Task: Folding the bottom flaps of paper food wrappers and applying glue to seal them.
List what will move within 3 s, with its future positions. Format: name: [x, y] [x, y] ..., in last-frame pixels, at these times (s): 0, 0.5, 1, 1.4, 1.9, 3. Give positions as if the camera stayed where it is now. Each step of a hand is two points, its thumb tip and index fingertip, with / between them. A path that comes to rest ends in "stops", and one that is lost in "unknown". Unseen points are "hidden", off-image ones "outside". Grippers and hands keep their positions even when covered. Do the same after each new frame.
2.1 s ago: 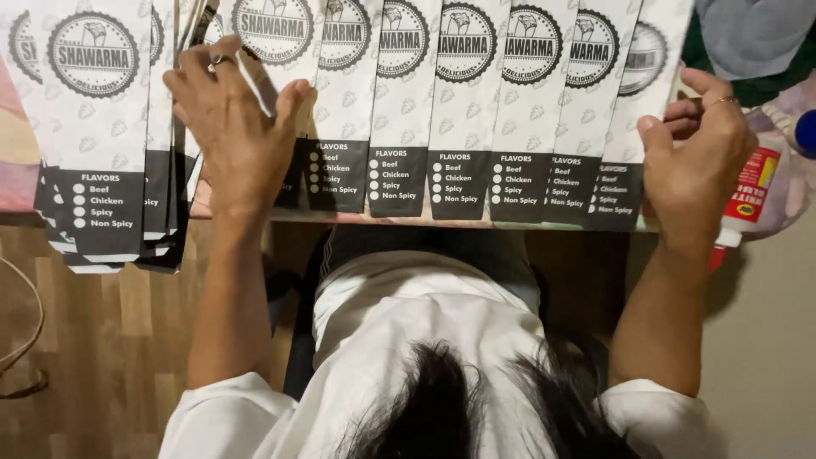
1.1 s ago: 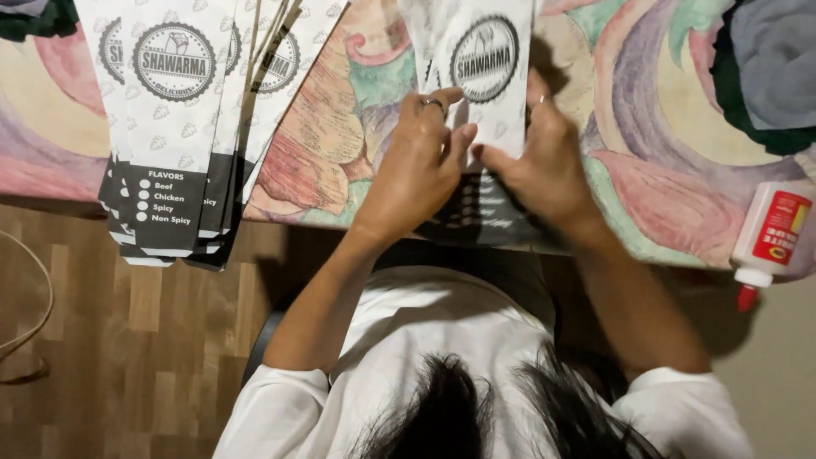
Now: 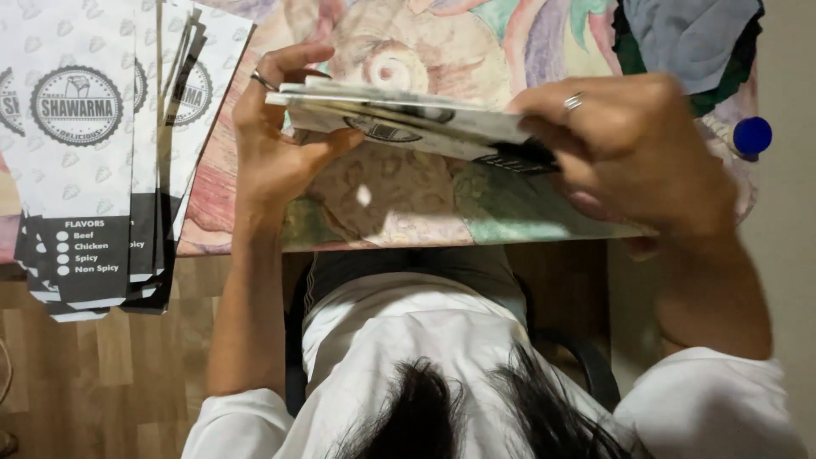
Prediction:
bunch of folded shawarma wrappers: [414, 122] [443, 129] [446, 126] [455, 122] [444, 129] [370, 216]
left hand: [362, 131]/[321, 52] [375, 128]/[342, 58] [383, 119]/[352, 51] [374, 119]/[348, 57] [368, 118]/[349, 69] [605, 268]/[583, 242]
right hand: [528, 123]/[519, 113] [593, 165]/[614, 105] [669, 141]/[651, 98] [625, 132]/[615, 121] [543, 166]/[567, 136] [595, 243]/[644, 199]

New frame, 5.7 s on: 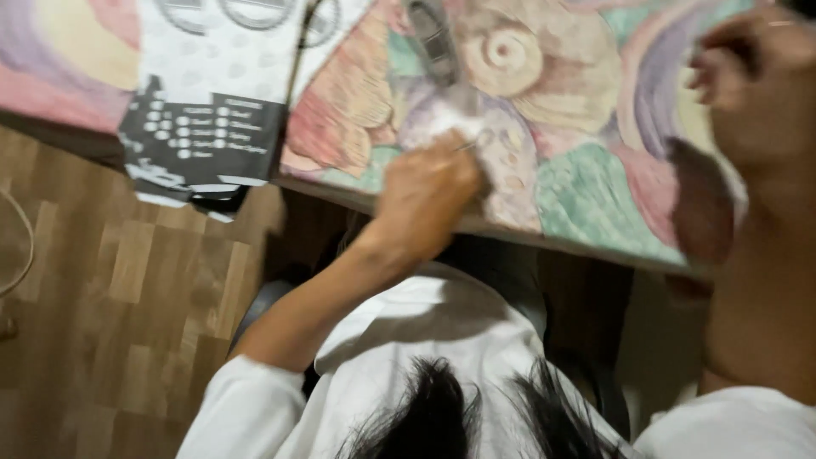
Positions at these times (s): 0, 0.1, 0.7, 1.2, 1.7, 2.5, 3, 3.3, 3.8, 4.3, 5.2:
black and white shawarma wrapper: [440, 64] [512, 80] [666, 134] [684, 138] [712, 141] [692, 142] [704, 136] [708, 141] [642, 135] [739, 164] outside
left hand: [453, 178]/[455, 182] [523, 165]/[526, 167] [508, 226]/[527, 197] [551, 229]/[551, 226] [578, 229]/[574, 230] [559, 224]/[577, 220] [476, 160]/[456, 112] [279, 105]/[212, 106] [265, 95]/[250, 100] [203, 109]/[210, 113] [523, 127]/[517, 112]
right hand: [761, 57]/[752, 50] [672, 97]/[661, 89] [544, 233]/[560, 224] [580, 230]/[575, 231] [601, 234]/[602, 236] [599, 230]/[605, 226] [554, 222]/[556, 199] [569, 222]/[574, 200] [567, 155]/[645, 103] [698, 178]/[723, 167] [640, 161]/[654, 164]

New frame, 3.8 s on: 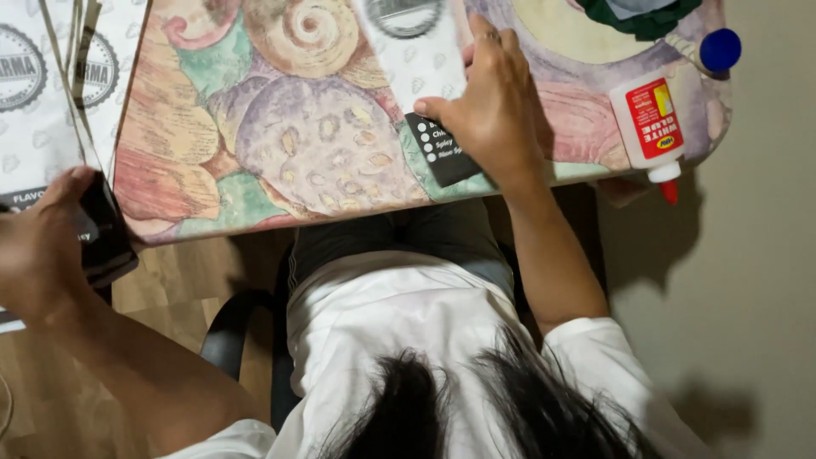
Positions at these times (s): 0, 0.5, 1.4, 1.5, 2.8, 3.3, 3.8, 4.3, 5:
black and white shawarma wrapper: [423, 70] [531, 63] [574, 78] stops
black and white shawarma wrapper: hidden hidden [466, 85] [465, 84] [495, 83] stops
black and white shawarma wrapper: hidden hidden [417, 102] [416, 101] [419, 81] stops
black and white shawarma wrapper: hidden hidden [373, 93] [353, 87] [343, 90] stops
left hand: [82, 163]/[74, 173] [29, 202]/[45, 201] [345, 98]/[334, 84] [326, 93]/[293, 66] [492, 190]/[489, 185] [494, 182]/[487, 186] [487, 180]/[483, 189] [487, 180]/[479, 190] [478, 187]/[483, 186]
right hand: [421, 105]/[472, 21] [558, 79]/[574, 59] [488, 85]/[501, 83] [489, 79]/[508, 78] [503, 180]/[505, 183] [506, 179]/[510, 182] [504, 174]/[511, 176] [507, 176]/[515, 179] [505, 172]/[516, 169]

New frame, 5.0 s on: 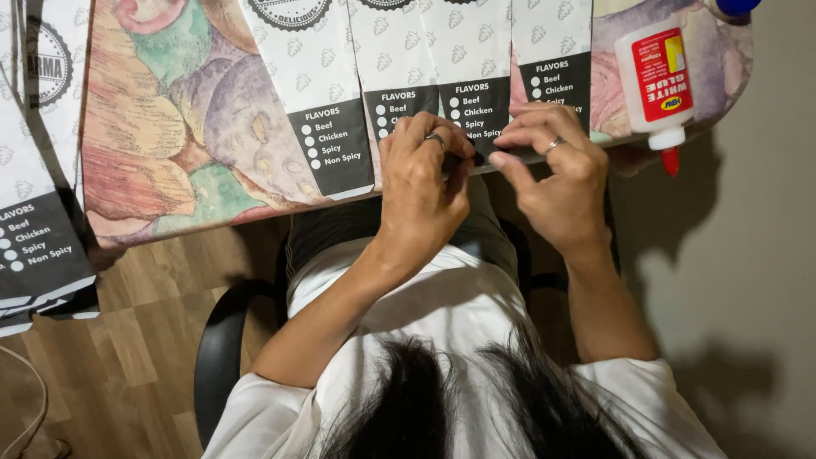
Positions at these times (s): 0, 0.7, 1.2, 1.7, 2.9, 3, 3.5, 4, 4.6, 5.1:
black and white shawarma wrapper: [469, 51] [470, 47] [489, 43] [502, 42] [498, 50] stops
left hand: [463, 167]/[466, 166] [482, 160]/[482, 158] [500, 152]/[503, 149] [511, 150]/[512, 150] [403, 180]/[394, 179] [405, 178]/[394, 178] [410, 171]/[402, 178] [398, 180]/[402, 166] [419, 173]/[423, 155] [424, 176]/[422, 165]
right hand: [490, 149]/[500, 145] [499, 152]/[501, 159] [574, 138]/[579, 132] [587, 122]/[598, 132] [419, 174]/[421, 171] [421, 173]/[424, 172] [429, 164]/[438, 168] [420, 162]/[434, 162] [505, 141]/[504, 137] [446, 168]/[439, 170]

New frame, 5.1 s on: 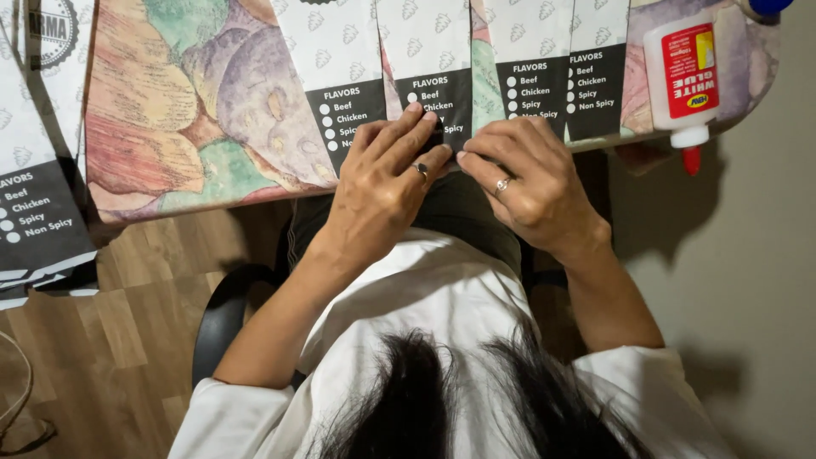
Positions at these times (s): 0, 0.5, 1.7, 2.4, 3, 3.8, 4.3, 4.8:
black and white shawarma wrapper: [427, 42] [427, 42] [457, 42] [451, 33] stops
black and white shawarma wrapper: [334, 48] [334, 48] [334, 48] [337, 60] [336, 62] [339, 50] [360, 47] [361, 45]
left hand: [446, 160]/[445, 148] [432, 167]/[436, 158] [479, 163]/[480, 150] [350, 181]/[335, 178] [336, 167]/[331, 170] [342, 171]/[332, 128] [381, 162]/[381, 131] [397, 164]/[393, 155]
right hand: [472, 152]/[465, 154] [491, 142]/[499, 139] [530, 138]/[530, 137] [369, 179]/[371, 168] [370, 158]/[377, 167] [423, 141]/[411, 141] [453, 152]/[457, 130] [459, 155]/[457, 132]

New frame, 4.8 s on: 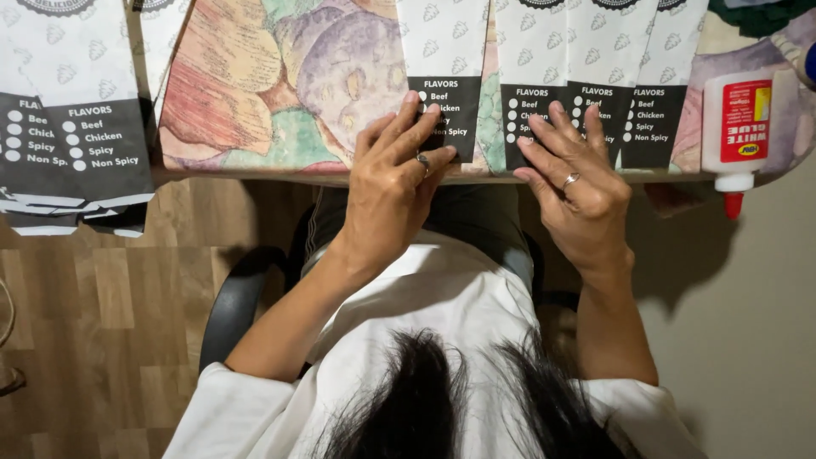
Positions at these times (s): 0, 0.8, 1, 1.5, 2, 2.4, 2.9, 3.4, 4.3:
black and white shawarma wrapper: [444, 46] [472, 51] [469, 52] [455, 34] stops
black and white shawarma wrapper: hidden hidden hidden hidden [54, 59] [366, 16] [395, 44] [387, 44] [389, 40]
left hand: [455, 162]/[454, 153] [478, 151]/[465, 156] [480, 153]/[466, 158] [329, 137]/[317, 134] [106, 125]/[100, 118] [387, 95]/[381, 116] [417, 205]/[394, 118] [376, 177]/[375, 167] [387, 158]/[378, 162]
right hand: [514, 164]/[521, 141] [516, 160]/[525, 139] [513, 158]/[523, 136] [513, 147]/[516, 137] [513, 150]/[509, 138] [517, 155]/[515, 137] [511, 144]/[512, 140] [400, 176]/[401, 171] [398, 157]/[414, 163]

